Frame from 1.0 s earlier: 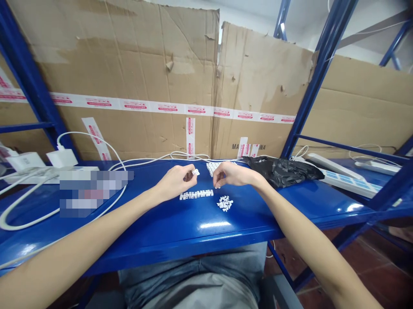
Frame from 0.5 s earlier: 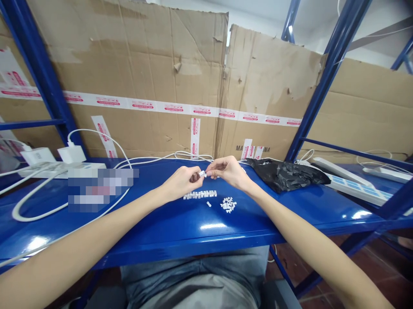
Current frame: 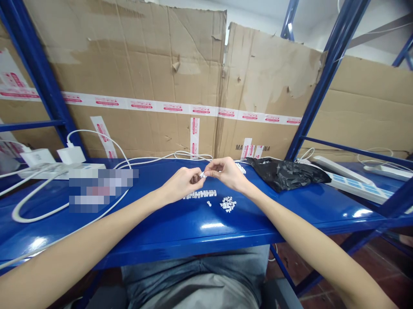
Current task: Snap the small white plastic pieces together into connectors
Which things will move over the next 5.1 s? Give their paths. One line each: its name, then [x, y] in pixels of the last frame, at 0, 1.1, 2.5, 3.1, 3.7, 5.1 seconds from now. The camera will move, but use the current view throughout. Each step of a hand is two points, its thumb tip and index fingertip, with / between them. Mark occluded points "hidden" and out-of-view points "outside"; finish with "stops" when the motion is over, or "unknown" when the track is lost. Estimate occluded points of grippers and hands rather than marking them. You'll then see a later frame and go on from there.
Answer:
white plastic connector housing: [214, 193] [214, 193] [214, 193] [214, 193] [214, 193] [204, 171]
left hand: [205, 180]/[199, 185] [207, 171]/[201, 184] [200, 168]/[200, 175] [200, 168]/[201, 176] [200, 170]/[200, 176] [209, 173]/[209, 172]
right hand: [203, 174]/[205, 175] [205, 171]/[209, 174] [232, 176]/[230, 175] [231, 176]/[230, 175] [218, 189]/[223, 189] [203, 175]/[203, 171]

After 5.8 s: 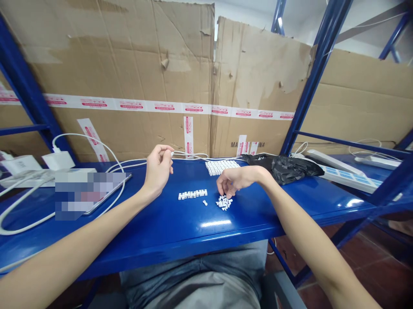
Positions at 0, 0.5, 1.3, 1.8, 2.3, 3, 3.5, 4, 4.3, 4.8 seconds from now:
small white plastic pin: [205, 203] [205, 203] [205, 203] [205, 203] [205, 203] [205, 203] [202, 184] [200, 163] hidden hidden
small white plastic pin: hidden [224, 184] [200, 168] hidden hidden hidden hidden hidden hidden hidden
left hand: [172, 152]/[174, 152] [193, 160]/[191, 161] [202, 172]/[201, 166] [202, 176]/[198, 173] [203, 172]/[200, 170] [202, 171]/[197, 178] [198, 171]/[200, 171] [201, 169]/[200, 166] stops
right hand: [229, 198]/[224, 198] [231, 185]/[228, 186] [197, 170]/[199, 168] [194, 171]/[198, 170] [197, 170]/[197, 169] [194, 168]/[198, 166] [205, 211]/[203, 209] [200, 167]/[201, 164] [199, 168]/[201, 167] [197, 167]/[199, 165]

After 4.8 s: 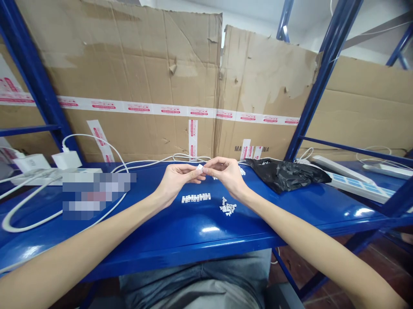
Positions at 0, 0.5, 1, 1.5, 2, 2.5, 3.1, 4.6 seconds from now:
white plastic connector housing: [199, 168] [202, 171] [202, 173] [237, 179] [232, 175] hidden hidden hidden
white plastic connector housing: [184, 200] [184, 200] [184, 200] [184, 200] [184, 200] [184, 200] [184, 200] [197, 172]
left hand: [205, 171]/[203, 171] [207, 174]/[206, 176] [206, 176]/[202, 185] [188, 159]/[192, 161] [190, 162]/[194, 164] [191, 162]/[195, 163] [194, 176]/[196, 180] [200, 172]/[196, 178]
right hand: [202, 170]/[204, 168] [202, 172]/[204, 172] [206, 171]/[205, 172] [236, 185]/[236, 178] [237, 179]/[234, 176] [237, 172]/[237, 171] [219, 187]/[217, 184] [221, 189]/[223, 186]

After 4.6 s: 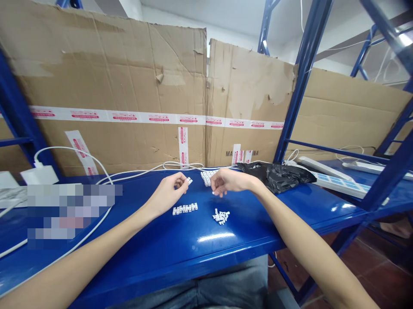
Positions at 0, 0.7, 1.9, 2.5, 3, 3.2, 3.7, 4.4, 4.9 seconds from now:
white plastic connector housing: [188, 181] [192, 182] [194, 188] [195, 184] [189, 180] [191, 180] [190, 183] [192, 178] [192, 180]
small white plastic pin: [214, 193] [195, 182] hidden hidden hidden hidden hidden hidden hidden
small white plastic pin: hidden hidden hidden hidden hidden hidden [214, 197] [195, 181] [195, 183]
left hand: [192, 181]/[187, 187] [193, 186]/[191, 190] [195, 193]/[193, 196] [202, 185]/[197, 191] [194, 180]/[190, 185] [194, 181]/[190, 186] [195, 183]/[191, 187] [196, 180]/[197, 183] [197, 181]/[197, 185]
right hand: [214, 197]/[215, 194] [198, 184]/[196, 185] [193, 191]/[193, 187] [191, 185]/[197, 184] [221, 212]/[213, 208] [217, 216]/[216, 215] [210, 195]/[210, 198] [193, 179]/[197, 179] [194, 181]/[197, 181]

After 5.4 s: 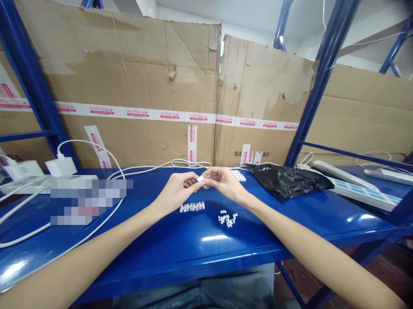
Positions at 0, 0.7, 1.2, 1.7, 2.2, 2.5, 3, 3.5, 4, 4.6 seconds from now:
white plastic connector housing: [202, 205] [202, 205] [202, 205] [202, 205] [202, 205] [202, 205] [202, 205] [204, 202] [200, 193] [196, 181]
left hand: [206, 182]/[204, 186] [203, 183]/[202, 189] [203, 180]/[198, 188] [205, 180]/[204, 184] [201, 177]/[202, 181] [201, 178]/[202, 182] [200, 178]/[202, 181] [195, 178]/[199, 178] [200, 179]/[199, 180] [204, 183]/[205, 181]
right hand: [200, 181]/[202, 180] [199, 182]/[203, 182] [217, 209]/[217, 204] [232, 183]/[231, 181] [245, 186]/[240, 183] [241, 184]/[238, 183] [240, 179]/[238, 178] [203, 208]/[204, 202] [210, 207]/[211, 196] [228, 177]/[227, 176]

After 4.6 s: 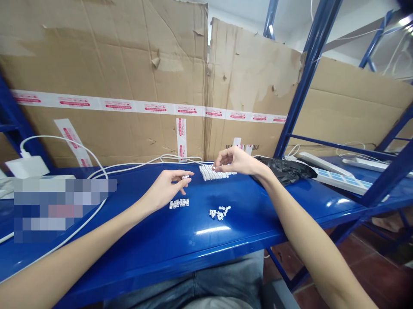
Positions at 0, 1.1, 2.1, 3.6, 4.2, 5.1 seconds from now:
small white plastic pin: [214, 168] [194, 179] hidden hidden hidden hidden
left hand: [193, 178]/[195, 177] [199, 184]/[189, 178] [196, 180]/[194, 172] [187, 180]/[178, 185] [189, 182]/[182, 188] [198, 181]/[188, 193]
right hand: [218, 171]/[217, 170] [192, 180]/[196, 177] [190, 180]/[193, 176] [212, 214]/[210, 211] [209, 209]/[206, 205] [194, 176]/[191, 176]

